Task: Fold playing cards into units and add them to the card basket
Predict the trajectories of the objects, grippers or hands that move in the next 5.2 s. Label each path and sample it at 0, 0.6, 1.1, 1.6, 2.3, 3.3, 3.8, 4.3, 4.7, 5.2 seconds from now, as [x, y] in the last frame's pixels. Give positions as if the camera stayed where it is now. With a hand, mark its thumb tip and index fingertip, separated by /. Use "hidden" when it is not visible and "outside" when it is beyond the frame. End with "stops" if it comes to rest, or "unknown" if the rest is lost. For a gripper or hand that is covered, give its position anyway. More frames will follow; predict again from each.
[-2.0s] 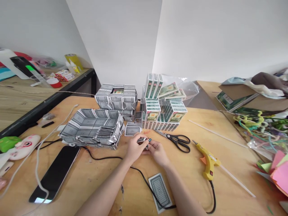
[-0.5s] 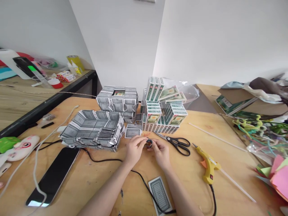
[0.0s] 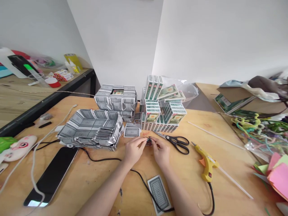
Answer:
left hand: [146, 142]/[149, 140] [145, 143]/[148, 138] [146, 143]/[148, 138] [144, 143]/[147, 139] [144, 141]/[146, 138] [141, 140]/[144, 132] [143, 139]/[146, 136] [144, 141]/[149, 136] [145, 141]/[149, 135] [144, 141]/[145, 137]

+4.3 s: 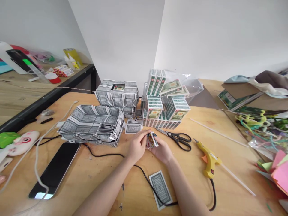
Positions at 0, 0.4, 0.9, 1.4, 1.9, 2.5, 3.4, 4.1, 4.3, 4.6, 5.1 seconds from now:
folded playing card unit: [152, 140] [152, 140] [152, 139] [159, 136] [154, 137] [152, 137] [152, 138] [152, 138] [152, 138] [153, 138] [155, 134]
left hand: [146, 137]/[151, 132] [146, 137]/[150, 132] [145, 137]/[146, 133] [144, 135]/[142, 132] [150, 143]/[152, 141] [150, 144]/[152, 131] [151, 144]/[153, 131] [150, 144]/[152, 131] [151, 143]/[153, 131] [152, 146]/[153, 130] [151, 140]/[151, 129]
right hand: [154, 136]/[147, 137] [153, 136]/[147, 135] [155, 135]/[146, 134] [163, 133]/[159, 132] [158, 134]/[155, 131] [158, 134]/[155, 131] [156, 134]/[154, 131] [155, 136]/[152, 132] [155, 136]/[153, 132] [153, 137]/[154, 131] [151, 139]/[158, 129]

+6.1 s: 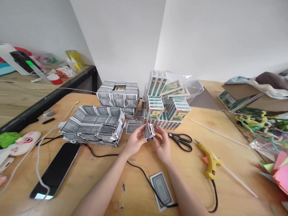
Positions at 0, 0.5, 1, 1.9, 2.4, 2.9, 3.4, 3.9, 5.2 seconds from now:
folded playing card unit: [149, 132] [149, 136] [149, 135] [150, 136] [150, 136] [149, 135] [149, 137] [147, 137] [103, 118]
left hand: [149, 139]/[147, 124] [143, 141]/[150, 128] [144, 141]/[150, 129] [146, 142]/[151, 130] [146, 142]/[150, 130] [145, 142]/[149, 129] [147, 143]/[150, 130] [146, 135]/[143, 141] [91, 123]/[96, 137]
right hand: [154, 137]/[157, 127] [155, 135]/[151, 131] [154, 136]/[150, 135] [155, 135]/[152, 138] [156, 135]/[151, 137] [151, 140]/[150, 135] [152, 138]/[151, 137] [148, 141]/[149, 141] [153, 134]/[151, 136]

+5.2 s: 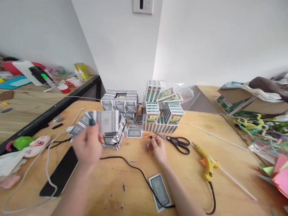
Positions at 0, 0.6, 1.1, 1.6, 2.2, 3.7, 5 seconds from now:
jack playing card with patterned back: [159, 192] [159, 192] [161, 193] [158, 171] [149, 138] [144, 145] [148, 140]
red number playing card with patterned back: [135, 132] [135, 132] [135, 132] [135, 132] [136, 132] [146, 142] [144, 141]
left hand: [96, 126]/[100, 138] [104, 120]/[104, 115] [160, 195]/[158, 171] [154, 168]/[153, 166] [138, 136]/[139, 130] [140, 135]/[142, 131] [146, 137]/[142, 143]
right hand: [151, 137]/[150, 139] [149, 139]/[147, 142] [156, 136]/[153, 140] [155, 136]/[152, 139] [151, 139]/[153, 141] [145, 144]/[145, 145] [152, 138]/[151, 139]

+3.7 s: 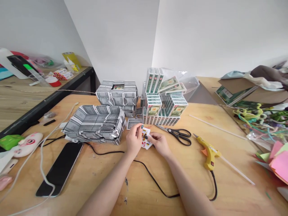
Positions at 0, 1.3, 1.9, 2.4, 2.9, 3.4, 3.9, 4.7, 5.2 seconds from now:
jack playing card with patterned back: [145, 139] [149, 133] stops
left hand: [140, 129]/[142, 125] [147, 130]/[143, 136] [145, 131]/[144, 134] [146, 132]/[147, 130] [145, 131]/[145, 134] [145, 131]/[144, 135] [144, 131]/[145, 134] stops
right hand: [147, 138]/[146, 139] [153, 131]/[152, 132] [154, 130]/[152, 131] [153, 132]/[152, 130] [153, 132]/[152, 129] [153, 132]/[152, 130] [153, 132]/[150, 130] [152, 132]/[149, 130] [153, 133]/[150, 132]

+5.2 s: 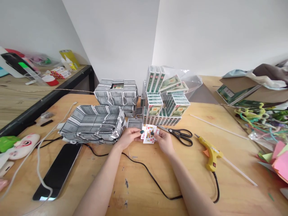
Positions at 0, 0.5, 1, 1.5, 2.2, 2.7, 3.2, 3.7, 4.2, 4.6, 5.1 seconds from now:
red number playing card with patterned back: [144, 134] [155, 133] [155, 133] [155, 134] [155, 134] [156, 135] [155, 135] [156, 135] [158, 132] stops
left hand: [144, 133]/[147, 133] [148, 136]/[150, 133] [146, 134]/[148, 133] [146, 135]/[147, 134] [148, 135]/[146, 134] [148, 134]/[144, 135] [145, 130]/[145, 134] [145, 129]/[143, 136] [150, 135]/[147, 136] stops

